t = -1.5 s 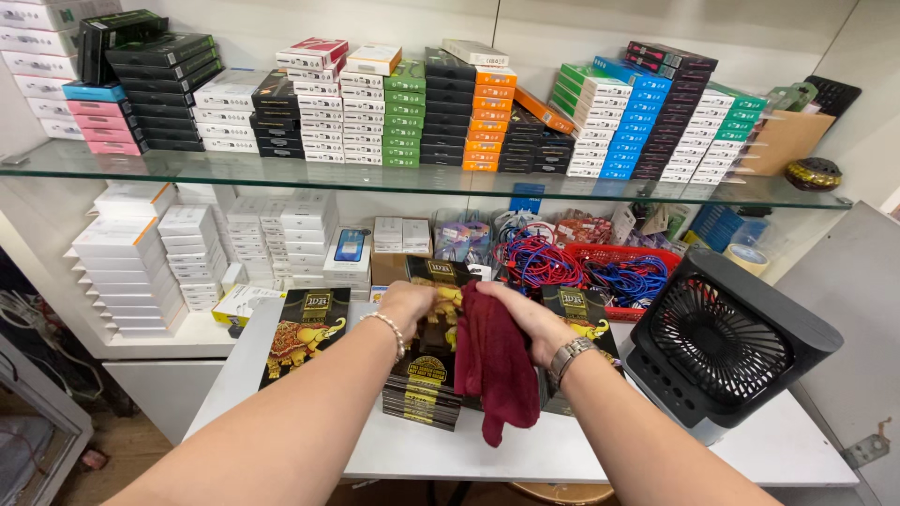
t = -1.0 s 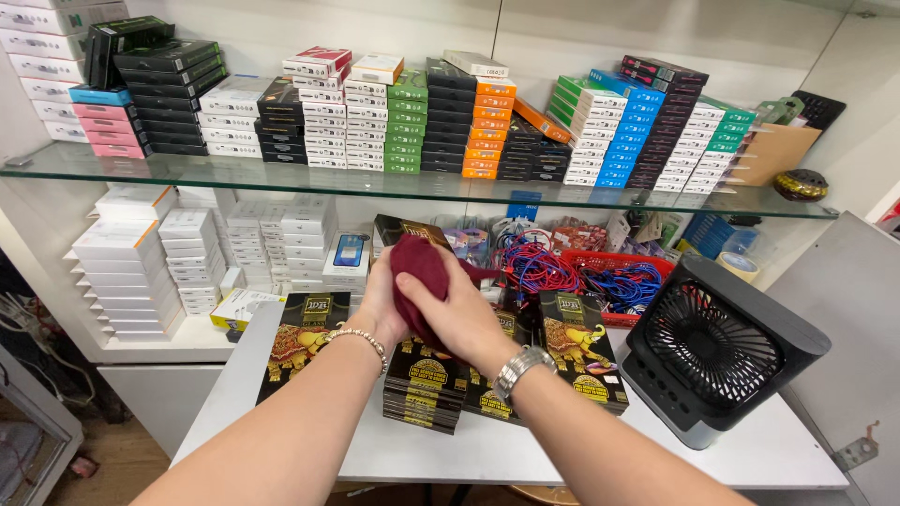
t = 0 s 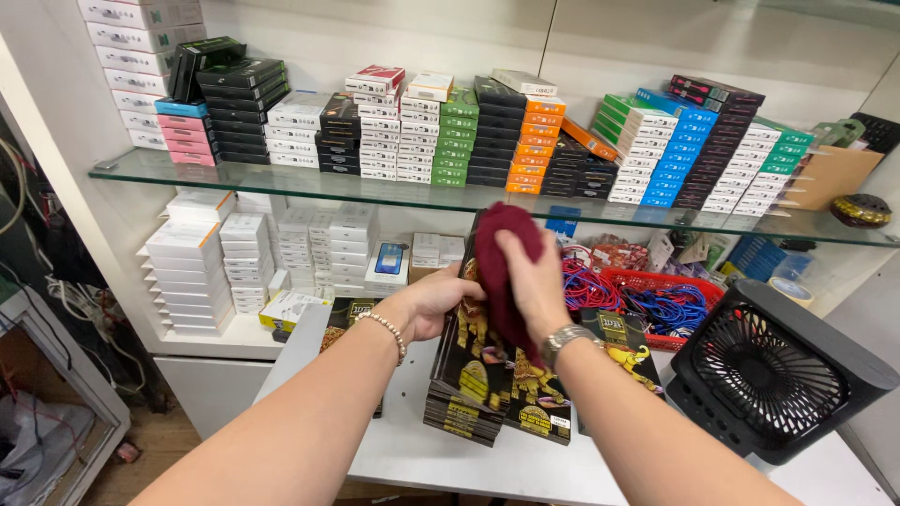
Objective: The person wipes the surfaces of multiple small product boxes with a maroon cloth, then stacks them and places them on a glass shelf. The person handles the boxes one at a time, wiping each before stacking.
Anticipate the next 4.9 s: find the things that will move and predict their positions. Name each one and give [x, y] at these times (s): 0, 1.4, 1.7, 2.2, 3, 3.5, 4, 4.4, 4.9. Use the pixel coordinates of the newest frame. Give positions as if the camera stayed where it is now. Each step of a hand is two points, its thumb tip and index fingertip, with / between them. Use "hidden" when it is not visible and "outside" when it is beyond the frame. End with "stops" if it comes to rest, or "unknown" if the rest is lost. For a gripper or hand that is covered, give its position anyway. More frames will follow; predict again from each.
maroon cloth: [503, 267] [550, 284] [455, 241] [482, 283] [511, 316] [447, 337] [388, 350] [375, 353] [480, 311]
black box with gold elephant: [475, 320] [471, 295] [452, 293] [380, 266] [425, 291] [379, 293] [353, 323] [354, 333] [356, 325]
left hand: [485, 294]/[497, 268] [472, 271]/[482, 258] [415, 227]/[448, 240] [338, 246]/[355, 257] [389, 253]/[403, 262] [363, 264]/[344, 263] [341, 318]/[340, 302] [348, 328]/[337, 314] [427, 289]/[414, 281]
right hand: [505, 236]/[519, 231] [568, 239]/[573, 245] [433, 256]/[464, 229] [471, 282]/[499, 251] [490, 273]/[517, 257] [432, 268]/[407, 291] [373, 294]/[361, 322] [360, 304]/[364, 328] [494, 253]/[474, 265]

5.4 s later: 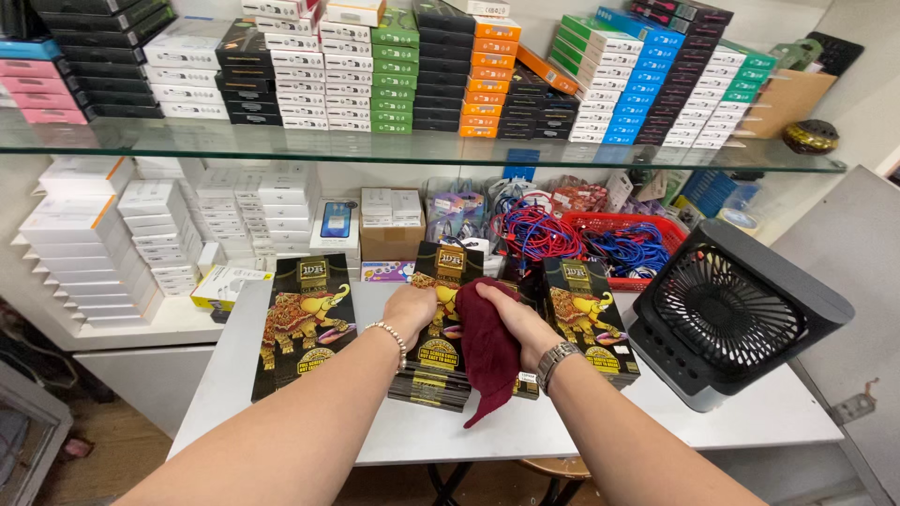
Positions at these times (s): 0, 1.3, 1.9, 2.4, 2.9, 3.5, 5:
maroon cloth: [487, 340] [514, 221] [522, 254] [545, 246] [434, 256] [508, 279] [474, 378]
black box with gold elephant: [442, 309] [485, 284] [443, 284] [451, 300] [422, 275] [417, 252] [412, 203]
left hand: [431, 289]/[423, 301] [500, 264]/[499, 196] [469, 279]/[479, 245] [467, 264]/[474, 242] [362, 197]/[406, 210] [353, 212]/[379, 226] [329, 242]/[372, 274]
right hand: [482, 286]/[466, 305] [503, 189]/[527, 183] [517, 184]/[512, 187] [565, 188]/[566, 196] [420, 282]/[452, 230] [492, 273]/[522, 255] [503, 321]/[509, 311]

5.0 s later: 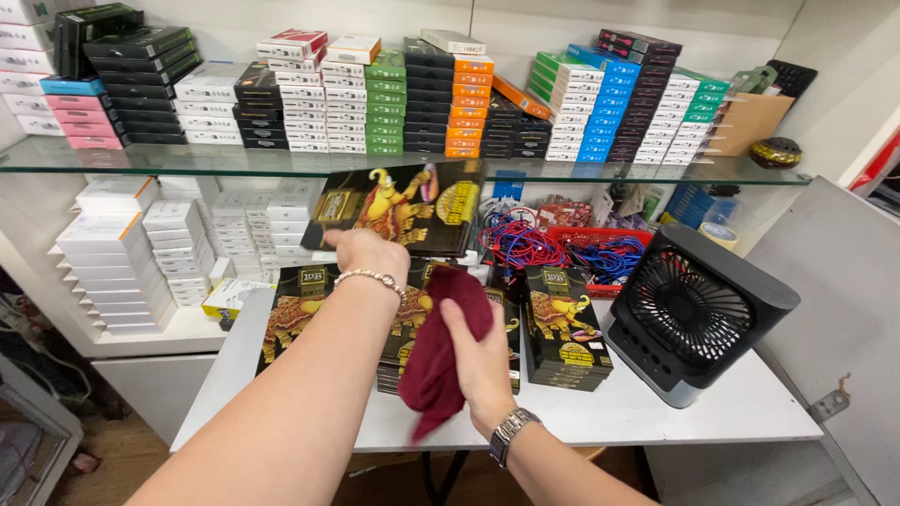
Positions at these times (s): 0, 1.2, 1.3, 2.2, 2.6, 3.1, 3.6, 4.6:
maroon cloth: [442, 349] [351, 282] [340, 285] [329, 316] [400, 274] [451, 334] [446, 281] [439, 254]
black box with gold elephant: [397, 207] [304, 280] [300, 282] [294, 303] stops
black box with gold elephant: [412, 312] [412, 312] [412, 312] [412, 312] [412, 312] [427, 305] [435, 258] [406, 286]
left hand: [322, 238]/[360, 270] [302, 279]/[285, 254] [299, 283]/[285, 255] [296, 311]/[289, 311] [350, 278]/[346, 274] [417, 293]/[415, 309] [405, 221]/[442, 236] [408, 266]/[418, 250]
right hand: [465, 296]/[475, 293] [323, 243]/[336, 245] [315, 246]/[330, 250] [312, 277]/[320, 289] [401, 229]/[401, 238] [450, 295]/[452, 303] [430, 265]/[446, 257] [426, 215]/[446, 214]

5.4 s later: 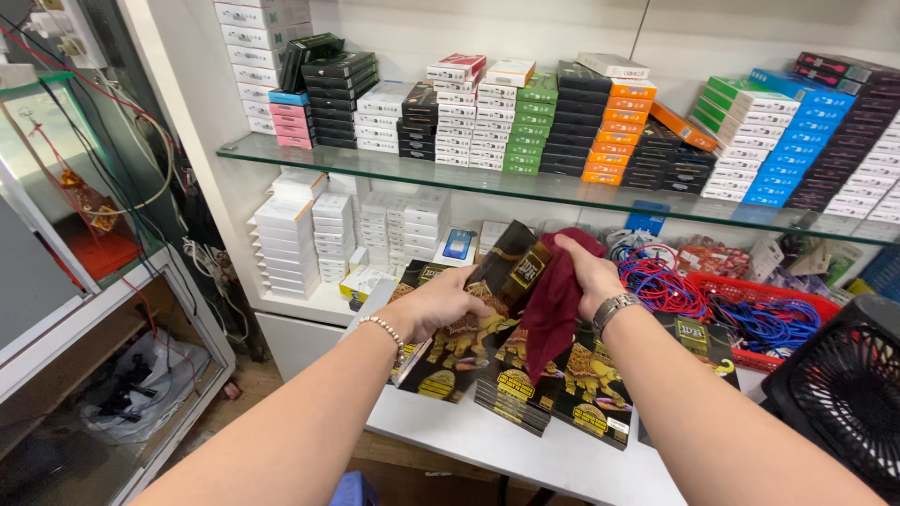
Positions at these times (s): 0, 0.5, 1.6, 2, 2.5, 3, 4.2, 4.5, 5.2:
maroon cloth: [554, 298] [564, 338] [606, 332] [530, 350] [440, 318] [481, 308] [638, 301] [608, 287] [664, 310]
black box with gold elephant: [474, 312] [518, 294] [557, 326] [476, 302] [421, 297] [423, 312] stops
black box with gold elephant: [519, 351] [519, 351] [519, 351] [519, 351] [519, 351] [519, 351] [607, 307] [598, 328] [589, 314]
left hand: [491, 314]/[504, 290] [514, 251]/[523, 257] [539, 262]/[564, 283] [459, 263]/[450, 268] [423, 289]/[409, 281] [464, 288]/[456, 269] [600, 268]/[635, 295] [581, 249]/[623, 294] [583, 330]/[596, 305]
right hand: [557, 229]/[559, 241] [563, 292]/[563, 292] [592, 298]/[624, 287] [515, 285]/[498, 306] [424, 272]/[435, 285] [482, 255]/[488, 267] [618, 293]/[661, 289] [607, 289]/[638, 282] [677, 243]/[667, 248]

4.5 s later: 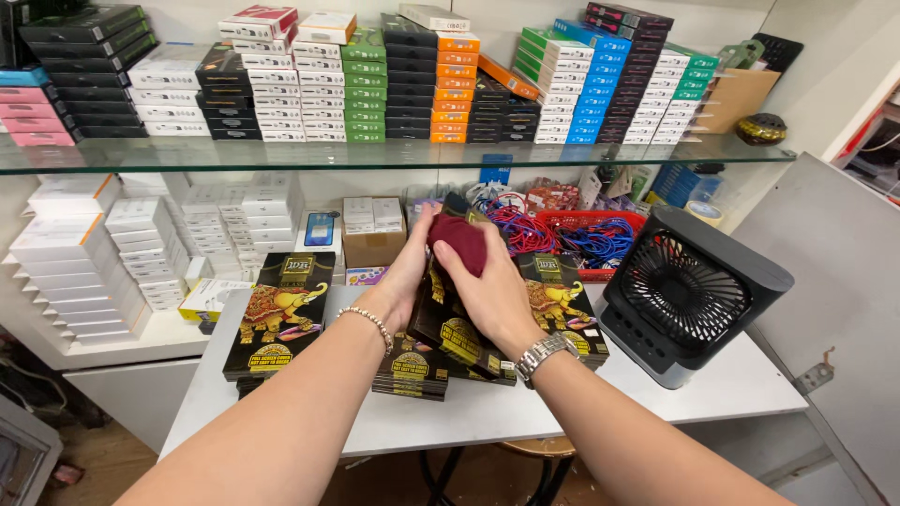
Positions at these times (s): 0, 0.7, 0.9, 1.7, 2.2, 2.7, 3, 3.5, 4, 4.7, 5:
maroon cloth: [458, 246] [510, 255] [542, 257] [455, 247] [502, 279] [388, 307] [309, 328] [395, 313] [449, 342] [499, 280] [500, 253]
black box with gold elephant: [457, 288] [445, 277] [449, 284] [417, 264] [416, 230] [318, 276] [283, 294] [282, 309] stops
black box with gold elephant: [412, 351] [412, 351] [412, 351] [412, 351] [412, 351] [412, 351] [412, 351] [412, 351] [402, 301] [476, 260] [478, 292]
left hand: [425, 214]/[474, 248] [443, 294]/[451, 266] [454, 290]/[463, 266] [386, 264]/[399, 262] [380, 255]/[412, 245] [307, 257]/[287, 254] [282, 280]/[256, 270] [331, 267]/[328, 248] [408, 302]/[400, 315] [458, 229]/[491, 246] [478, 257]/[483, 247]
right hand: [456, 249]/[484, 235] [509, 191]/[503, 196] [548, 199]/[530, 208] [448, 225]/[490, 207] [531, 204]/[495, 217] [367, 235]/[343, 259] [286, 264]/[293, 290] [392, 250]/[386, 269] [446, 286]/[435, 307] [477, 233]/[511, 225] [497, 211]/[516, 206]

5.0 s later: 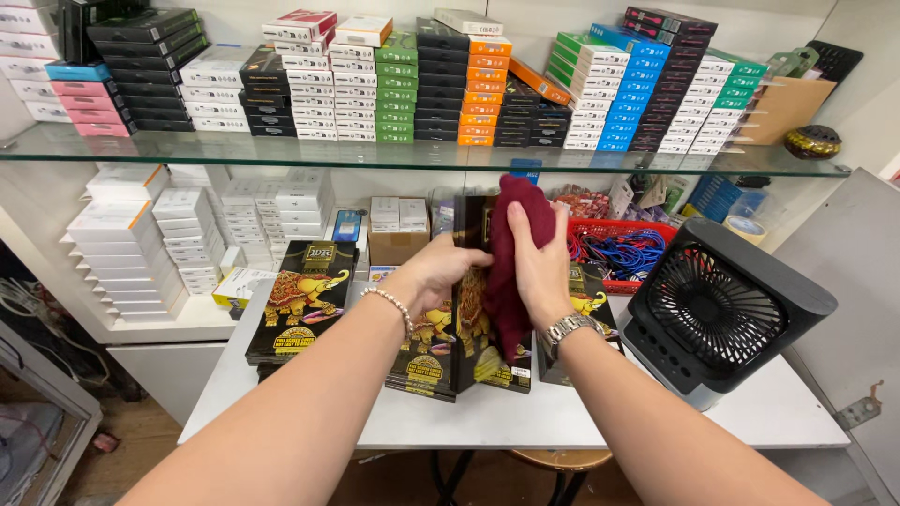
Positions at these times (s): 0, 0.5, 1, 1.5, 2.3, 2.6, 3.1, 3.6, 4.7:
maroon cloth: [515, 253] [507, 226] [550, 323] [544, 317] [342, 307] [365, 299] [464, 362] [482, 330] [519, 249]
black box with gold elephant: [481, 288] [481, 255] [453, 262] [432, 269] [301, 279] [313, 287] [301, 291] stops
black box with gold elephant: [427, 335] [427, 335] [427, 335] [427, 335] [427, 335] [427, 335] [429, 320] [440, 284] [437, 312]
left hand: [492, 256]/[499, 247] [482, 266]/[491, 240] [434, 218]/[444, 210] [401, 223]/[421, 224] [295, 271]/[284, 266] [307, 284]/[281, 268] [425, 318]/[424, 329] [438, 278]/[451, 289] [448, 304]/[461, 284]
right hand: [512, 210]/[534, 206] [498, 189]/[515, 180] [532, 268]/[552, 261] [547, 249]/[567, 257] [311, 248]/[334, 256] [345, 238]/[361, 250] [463, 296]/[454, 319] [483, 266]/[472, 284] [528, 198]/[533, 207]

